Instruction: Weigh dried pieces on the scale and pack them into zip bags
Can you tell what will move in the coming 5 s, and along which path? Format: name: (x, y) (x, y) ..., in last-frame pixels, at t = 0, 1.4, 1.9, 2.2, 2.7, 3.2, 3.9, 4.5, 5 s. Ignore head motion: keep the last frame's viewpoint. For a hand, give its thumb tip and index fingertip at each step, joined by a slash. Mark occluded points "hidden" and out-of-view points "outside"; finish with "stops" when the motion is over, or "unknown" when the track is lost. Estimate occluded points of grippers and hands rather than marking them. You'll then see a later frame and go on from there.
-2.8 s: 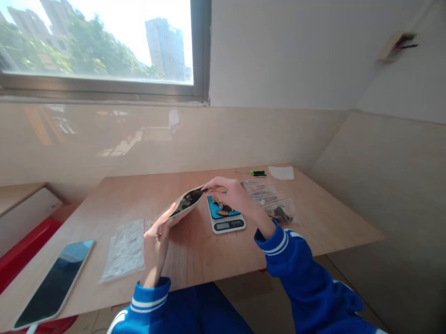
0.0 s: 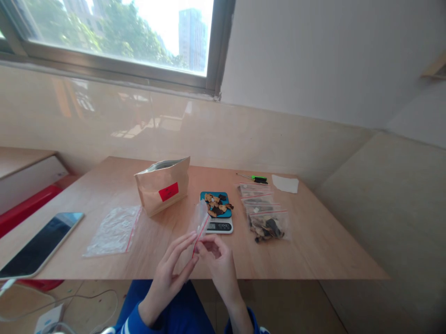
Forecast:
clear zip bag: (200, 223) hidden (187, 226) (190, 223) (188, 220) (186, 220) (190, 219) (182, 219) (182, 219)
batch of dried brown pieces: (217, 205) (214, 203) (217, 202) (216, 200) (193, 215) (186, 217) (189, 218) (183, 217) (182, 217)
right hand: (198, 243)/(196, 243) (219, 210)/(217, 201) (224, 204)/(225, 197) (219, 198)/(221, 189) (199, 209)/(194, 199) (210, 208)/(211, 197) (211, 191)/(212, 185) (204, 198)/(208, 189) (212, 202)/(209, 199)

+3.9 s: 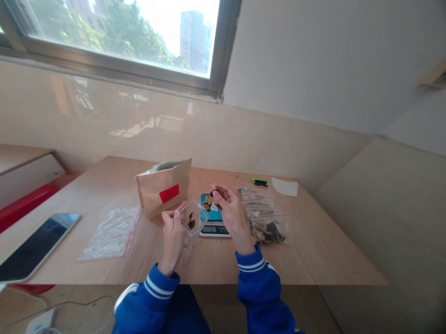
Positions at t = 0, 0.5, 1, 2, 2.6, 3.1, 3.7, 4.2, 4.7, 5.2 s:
clear zip bag: (192, 223) (183, 222) (183, 222) (183, 222) (185, 228) (187, 234) (199, 234) (201, 239) (205, 239) (203, 234)
batch of dried brown pieces: (190, 221) (183, 220) (181, 219) (182, 220) (185, 227) (187, 234) (195, 241) (197, 246) (201, 247) (200, 242)
left hand: (177, 209)/(177, 216) (166, 209)/(166, 216) stops
right hand: (214, 194)/(215, 188) (206, 201)/(209, 191) (213, 205)/(210, 201) (207, 195)/(203, 191) (201, 197)/(193, 193) (199, 223)/(198, 209) (224, 223)/(222, 223) (234, 227)/(224, 223) (242, 231)/(235, 230) (235, 226)/(230, 223)

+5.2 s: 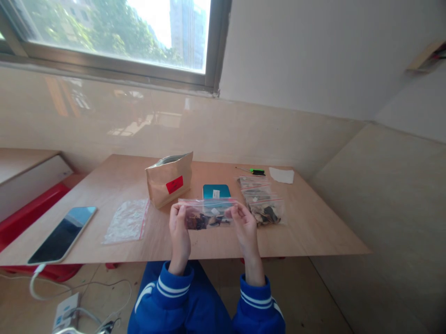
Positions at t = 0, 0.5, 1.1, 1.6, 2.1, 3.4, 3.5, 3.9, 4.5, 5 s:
clear zip bag: (208, 214) (213, 217) (213, 219) (214, 219) (214, 219) (213, 221) (214, 221) (212, 223) stops
batch of dried brown pieces: (206, 220) (211, 224) (211, 225) (212, 225) (212, 224) (212, 226) stops
left hand: (185, 205)/(189, 209) (195, 209)/(195, 212) (193, 209)/(193, 209) (192, 208)/(191, 212) (194, 210)/(194, 210) (199, 212)/(199, 211) (199, 213)/(200, 212) (197, 213)/(197, 216) stops
right hand: (235, 207)/(230, 205) (236, 209)/(234, 210) (236, 211)/(229, 209) (239, 212)/(233, 212) (240, 211)/(236, 212) (230, 214)/(229, 214) (231, 214)/(229, 214) (229, 214)/(227, 213) (230, 216)/(228, 216) (232, 215)/(230, 218)

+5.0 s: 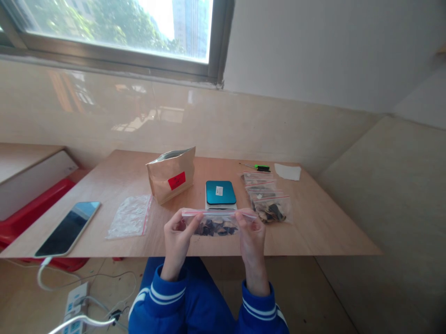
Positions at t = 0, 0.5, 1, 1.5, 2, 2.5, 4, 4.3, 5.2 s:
clear zip bag: (216, 223) (215, 228) (215, 227) (215, 228) (218, 227) (215, 226) (217, 228) (219, 228) (234, 233)
batch of dried brown pieces: (215, 227) (214, 233) (214, 232) (214, 233) (216, 232) (215, 230) (217, 234) (219, 233) (231, 240)
left hand: (201, 214)/(201, 216) (203, 219)/(205, 220) (206, 216)/(206, 217) (210, 216)/(212, 216) (212, 218)/(212, 217) (212, 215)/(210, 216) (216, 218)/(214, 220) (216, 218)/(214, 219) (212, 208)/(222, 218)
right hand: (235, 213)/(233, 216) (228, 223)/(226, 219) (228, 218)/(228, 220) (223, 225)/(219, 216) (224, 221)/(225, 223) (219, 219)/(220, 214) (223, 216)/(222, 217) (221, 217)/(221, 216) (263, 217)/(251, 233)

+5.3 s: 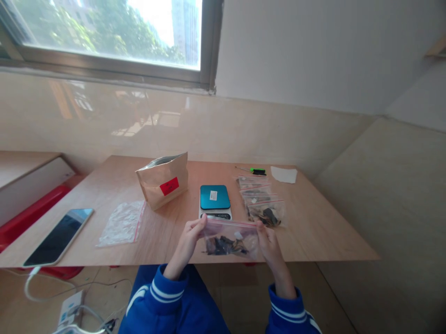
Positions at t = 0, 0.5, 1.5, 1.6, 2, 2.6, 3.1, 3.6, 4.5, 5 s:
brown paper pouch with red label: (164, 181) (164, 181) (168, 198) (174, 197) (169, 204) (172, 196) (167, 188) (168, 188) (172, 198) (170, 200)
clear zip bag: (229, 238) (273, 229) (272, 224) stops
batch of dried brown pieces: (227, 245) (271, 233) (272, 228) stops
small clump of dried dark pieces: hidden hidden hidden hidden hidden (173, 197) (210, 169) (214, 195) stops
left hand: (206, 215)/(219, 225) (143, 174)/(149, 184) (166, 196)/(171, 189) (174, 205)/(178, 196) (178, 218)/(183, 208) (166, 190)/(170, 187) (163, 177)/(165, 175) (163, 178)/(165, 176) (178, 219)/(180, 210) (175, 218)/(176, 209)
right hand: (259, 223)/(253, 240) (285, 222)/(291, 216) (176, 210)/(178, 215) unknown

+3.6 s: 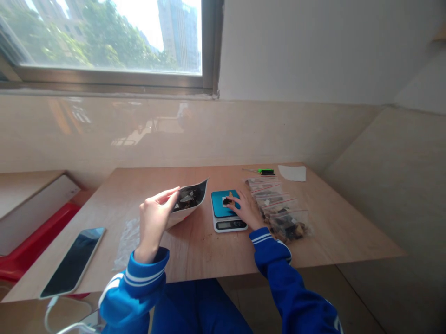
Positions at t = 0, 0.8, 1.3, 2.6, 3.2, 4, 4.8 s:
brown paper pouch with red label: (186, 202) (190, 213) (189, 215) (173, 195) (186, 188) stops
left hand: (179, 192)/(180, 189) (198, 233)/(199, 223) (195, 232)/(194, 222) (160, 183)/(161, 183) (161, 185)/(149, 173) (169, 204)/(155, 192) (196, 242)/(194, 231)

